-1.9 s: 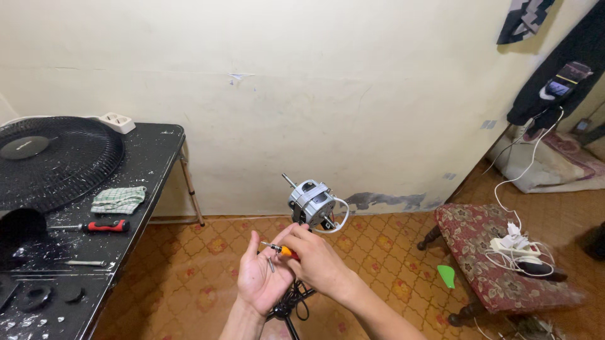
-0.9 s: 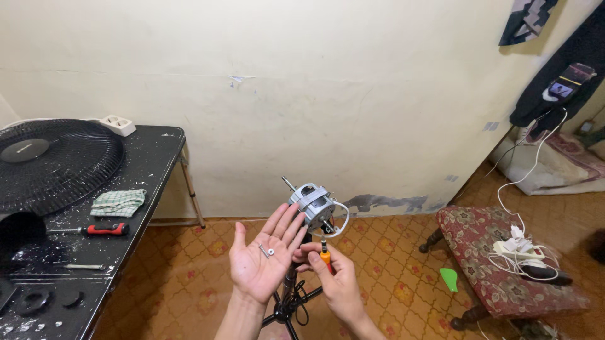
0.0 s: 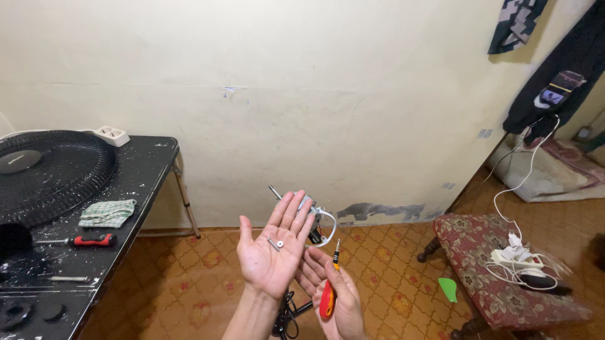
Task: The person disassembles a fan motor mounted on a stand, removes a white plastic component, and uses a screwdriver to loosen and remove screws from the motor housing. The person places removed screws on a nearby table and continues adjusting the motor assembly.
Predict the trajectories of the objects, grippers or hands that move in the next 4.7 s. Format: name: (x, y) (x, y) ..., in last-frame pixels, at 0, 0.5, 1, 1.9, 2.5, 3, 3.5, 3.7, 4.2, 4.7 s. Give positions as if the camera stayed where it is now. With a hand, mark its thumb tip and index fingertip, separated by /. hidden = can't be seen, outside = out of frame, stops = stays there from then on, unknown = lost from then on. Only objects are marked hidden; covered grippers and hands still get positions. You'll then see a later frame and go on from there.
red and orange screwdriver: (330, 286) (330, 282) (281, 262) (232, 253) (201, 257) (146, 290) (94, 325) outside outside outside
small metal screw: (272, 245) (276, 245) (252, 255) (213, 242) hidden hidden outside outside outside outside
small white washer: (280, 244) (282, 244) (259, 254) (219, 254) hidden hidden hidden hidden hidden hidden
left hand: (240, 214)/(293, 192) (244, 215)/(295, 195) (220, 223)/(272, 204) (190, 235)/(224, 221) (159, 263)/(167, 254) (58, 332)/(61, 318) outside outside outside outside
right hand: (333, 265)/(312, 251) (331, 264)/(316, 254) (267, 266)/(266, 248) (220, 260)/(226, 250) (184, 267)/(184, 265) (125, 304)/(121, 300) outside/(70, 339) outside outside outside

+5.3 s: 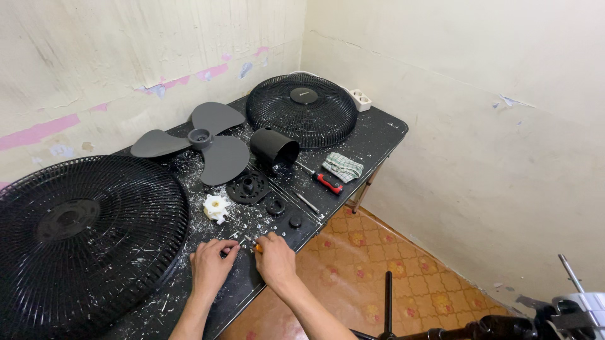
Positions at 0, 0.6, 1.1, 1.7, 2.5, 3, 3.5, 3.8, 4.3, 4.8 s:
red and orange screwdriver: (258, 248) (242, 265) (246, 264) (252, 266) (450, 328) outside outside outside outside outside
silver fan motor: (582, 317) (582, 317) (582, 317) (582, 317) (582, 317) (582, 317) (586, 317) (566, 301) (562, 295) (583, 311)
left hand: (237, 249)/(235, 245) (236, 247)/(236, 244) (237, 247)/(236, 244) (234, 246)/(231, 242) (356, 262)/(353, 256) outside/(515, 290) (572, 335)/(574, 273) (543, 302)/(546, 256) (523, 278)/(527, 253) (528, 300)/(530, 278)
right hand: (257, 250)/(258, 243) (246, 268)/(246, 247) (251, 270)/(251, 242) (251, 270)/(249, 252) (446, 328)/(437, 328) outside outside/(593, 310) (594, 339)/outside outside outside

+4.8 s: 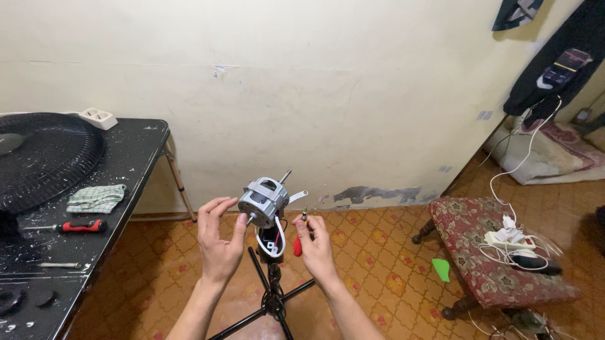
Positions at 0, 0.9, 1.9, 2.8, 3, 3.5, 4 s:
red and orange screwdriver: (301, 236) (233, 220) (229, 196) (222, 207) (222, 220) (227, 222) (231, 220)
left hand: (242, 216)/(232, 201) (261, 230)/(237, 220) (245, 206)/(237, 206) (216, 215)/(214, 211) (220, 228)/(213, 218) (225, 231)/(219, 221) (228, 230)/(223, 221)
right hand: (299, 222)/(295, 223) (294, 224)/(290, 222) (243, 241)/(250, 231) (286, 208)/(283, 186) (268, 213)/(271, 191) stops

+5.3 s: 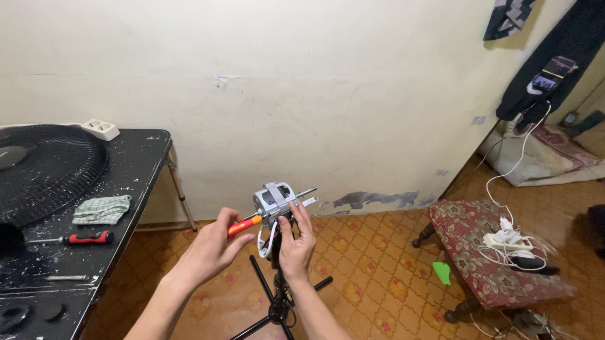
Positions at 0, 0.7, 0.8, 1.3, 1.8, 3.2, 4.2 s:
red and orange screwdriver: (247, 224) (246, 221) (247, 221) (251, 227) (245, 227) (237, 217) (237, 220)
left hand: (250, 236)/(237, 219) (249, 227)/(244, 220) (251, 225)/(244, 218) (257, 229)/(244, 222) (251, 229)/(241, 225) (244, 223)/(237, 214) (245, 231)/(240, 208)
right hand: (281, 218)/(289, 202) (290, 227)/(287, 203) (290, 231)/(288, 205) (283, 221)/(294, 205) (275, 217)/(284, 203) stops

